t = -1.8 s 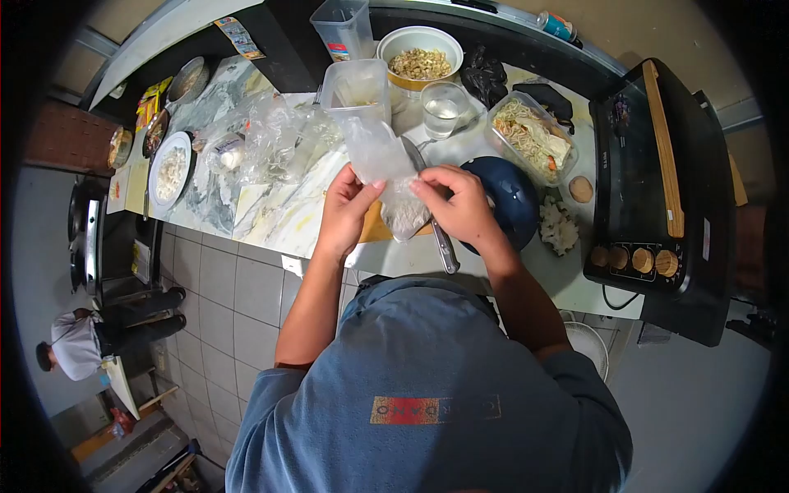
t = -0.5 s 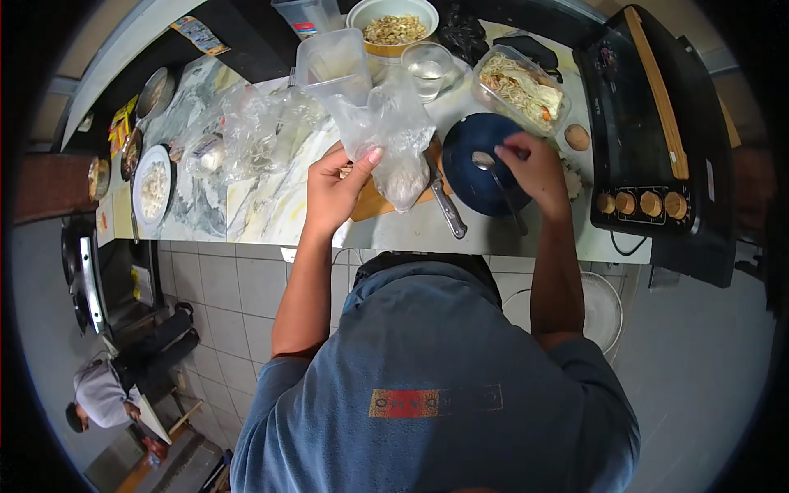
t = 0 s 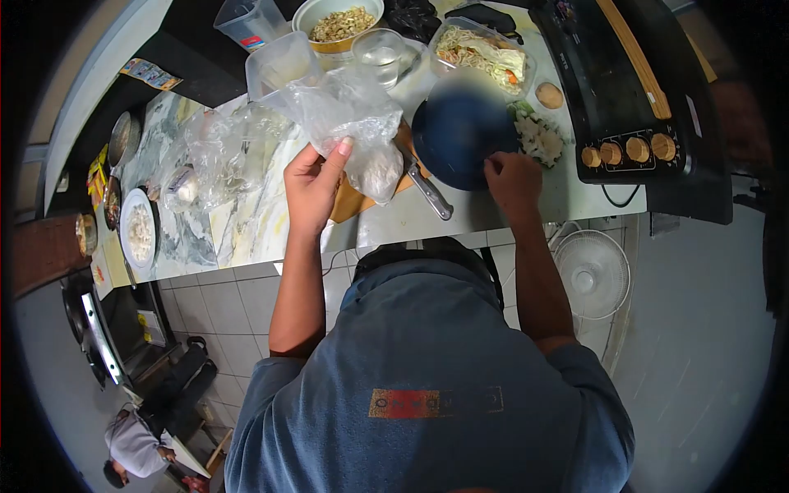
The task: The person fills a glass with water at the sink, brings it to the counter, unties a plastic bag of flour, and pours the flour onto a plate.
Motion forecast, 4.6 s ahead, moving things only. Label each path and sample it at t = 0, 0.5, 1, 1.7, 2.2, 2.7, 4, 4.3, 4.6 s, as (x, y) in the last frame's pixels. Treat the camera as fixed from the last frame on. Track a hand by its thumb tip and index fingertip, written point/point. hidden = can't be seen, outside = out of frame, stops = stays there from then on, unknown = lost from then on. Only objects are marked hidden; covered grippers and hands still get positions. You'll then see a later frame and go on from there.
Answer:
metal spoon: (482, 147) (490, 139) (489, 146) (489, 146) (489, 146) (489, 146) (515, 130) (560, 146) (544, 149)
left hand: (346, 147)/(346, 137) (334, 147)/(334, 137) (328, 148)/(327, 140) (332, 146)/(334, 137) (340, 145)/(342, 137) (340, 153)/(344, 143) (350, 149)/(351, 144) (350, 144)/(351, 139) (350, 141)/(352, 135)
right hand: (489, 162)/(492, 163) (498, 154)/(504, 146) (457, 183)/(460, 154) (470, 195)/(476, 173) (506, 221)/(509, 212) (522, 213)/(529, 206) (561, 161)/(553, 154) (564, 194)/(559, 186) (547, 195)/(545, 188)

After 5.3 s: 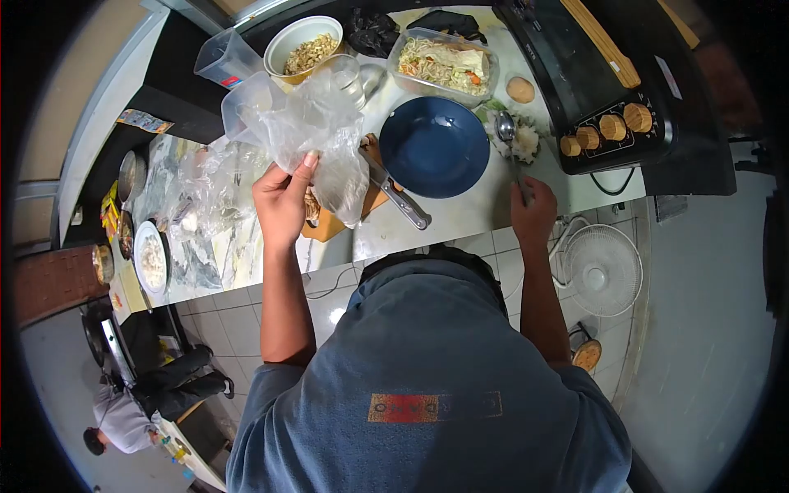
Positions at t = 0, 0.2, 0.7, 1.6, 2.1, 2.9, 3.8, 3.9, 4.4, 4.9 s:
clear plastic bag of flour: (325, 145) (331, 134) (457, 82) (522, 95) (545, 104) (549, 99) (600, 79) (592, 80) (542, 114) (545, 141)
metal spoon: (512, 150) (517, 185) stops
left hand: (310, 161)/(313, 155) (317, 139)/(321, 133) (463, 83)/(445, 87) (516, 112)/(514, 99) (520, 86)/(520, 65) (538, 55)/(535, 54) (613, 10)/(613, 12) (583, 21)/(590, 22) (534, 18)/(519, 7) (511, 53)/(490, 54)
right hand: (518, 185)/(526, 179) (481, 167)/(490, 155) (445, 139)/(457, 117) (541, 127)/(533, 123) (571, 130)/(563, 121) (570, 125)/(569, 115) (603, 144)/(564, 95) (603, 149)/(568, 101) (573, 169)/(568, 138) (577, 187)/(580, 166)

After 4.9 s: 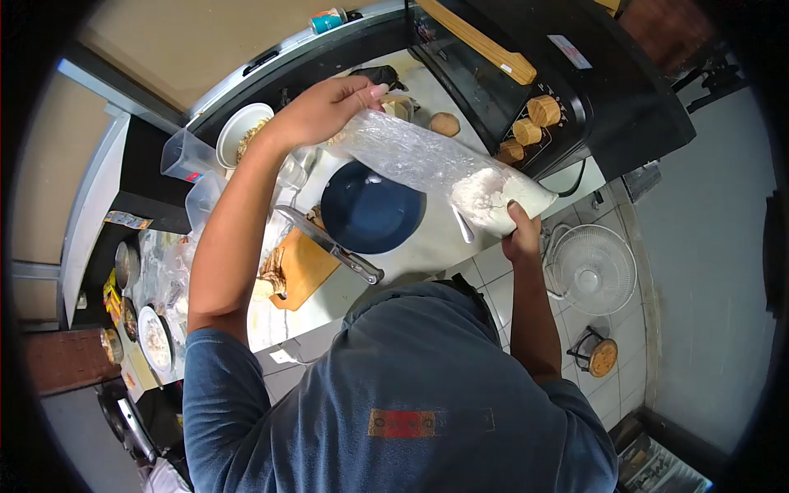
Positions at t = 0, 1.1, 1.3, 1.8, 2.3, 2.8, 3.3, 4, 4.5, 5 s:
clear plastic bag of flour: (454, 173) (472, 194) (469, 195) (463, 193) (456, 190) (449, 190) (449, 190) (444, 192) stops
left hand: (383, 106)/(372, 111) (369, 179)/(369, 172) (368, 186)/(369, 180) (361, 182)/(363, 175) (360, 189)/(363, 183) (356, 195)/(360, 188) (356, 196)/(360, 189) (352, 198)/(356, 191) (349, 193)/(354, 186) (345, 196)/(350, 186)
right hand: (507, 205)/(510, 182) (506, 211)/(524, 179) (503, 207)/(521, 178) (495, 198)/(516, 170) (483, 195)/(501, 160) (477, 191)/(494, 158) (479, 192)/(498, 158) (476, 189)/(493, 159) (474, 186)/(490, 157) (471, 191)/(486, 161)

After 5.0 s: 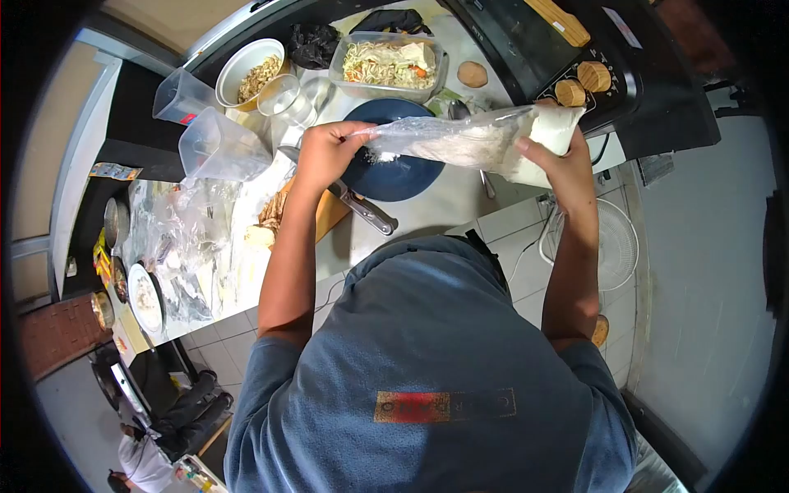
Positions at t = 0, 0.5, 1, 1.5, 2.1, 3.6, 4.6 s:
clear plastic bag of flour: (481, 139) (481, 134) (489, 133) (471, 132) (473, 133) (486, 132) (501, 134)
left hand: (366, 135)/(372, 125) (372, 132)/(378, 122) (373, 118)/(382, 108) (360, 123)/(368, 112) (365, 121)/(372, 110) (382, 137)/(385, 130) (393, 127)/(398, 117)
right hand: (518, 143)/(532, 114) (522, 133)/(537, 110) (527, 135)/(542, 110) (504, 133)/(522, 107) (501, 132)/(519, 106) (526, 126)/(541, 101) (542, 131)/(555, 108)

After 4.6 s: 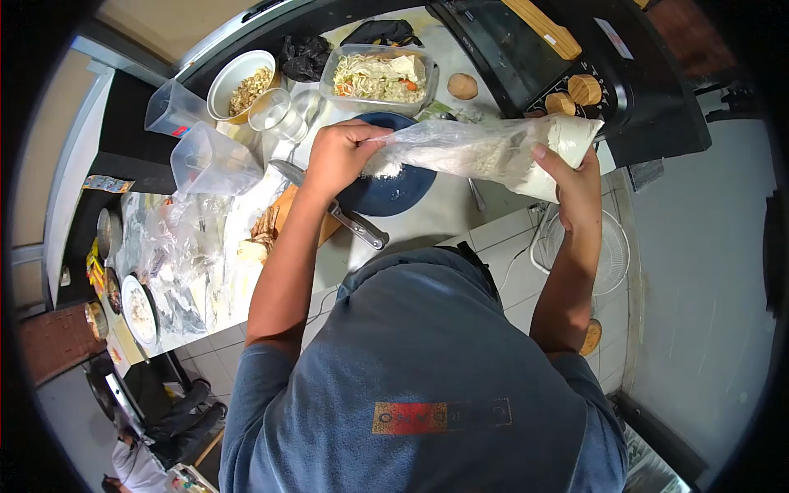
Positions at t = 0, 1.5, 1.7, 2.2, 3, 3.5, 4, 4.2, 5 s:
clear plastic bag of flour: (491, 150) (479, 159) (485, 160) (499, 156) (484, 146) (476, 147) (472, 150) (473, 152) (497, 159)
left hand: (384, 143)/(388, 133) (371, 172)/(376, 160) (375, 167)/(380, 156) (387, 155)/(392, 145) (367, 130)/(373, 117) (359, 147)/(363, 135) (360, 157)/(363, 144) (361, 159)/(364, 147) (388, 134)/(396, 122)
right hand: (532, 148)/(545, 124) (522, 152)/(538, 128) (527, 153)/(544, 128) (537, 153)/(552, 129) (523, 145)/(540, 124) (516, 143)/(530, 123) (512, 146)/(522, 124) (515, 146)/(525, 126) (536, 156)/(548, 134)

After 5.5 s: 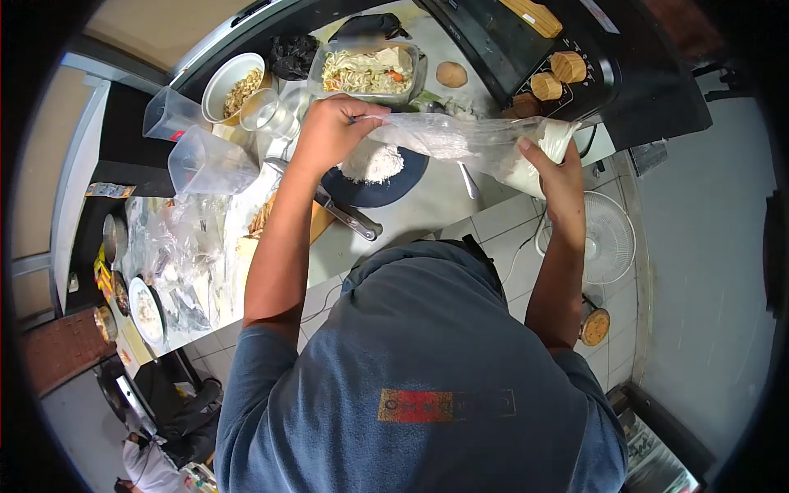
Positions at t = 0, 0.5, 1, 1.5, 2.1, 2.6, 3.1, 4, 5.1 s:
clear plastic bag of flour: (478, 144) (467, 160) (468, 153) (457, 148) (448, 138) (422, 146) (415, 148) (415, 146) (409, 152)
left hand: (380, 123)/(383, 111) (391, 120)/(393, 111) (413, 122)/(411, 114) (422, 117)/(421, 107) (334, 118)/(346, 116) (379, 171)/(384, 161) (387, 177)/(387, 158) (388, 177)/(389, 154) (386, 183)/(389, 161)
right hand: (522, 140)/(534, 127) (518, 161)/(514, 160) (506, 162)/(520, 168) (436, 133)/(440, 112) (457, 125)/(451, 113) (427, 133)/(422, 128) (416, 134)/(412, 132) (419, 130)/(414, 129) (410, 137)/(406, 136)

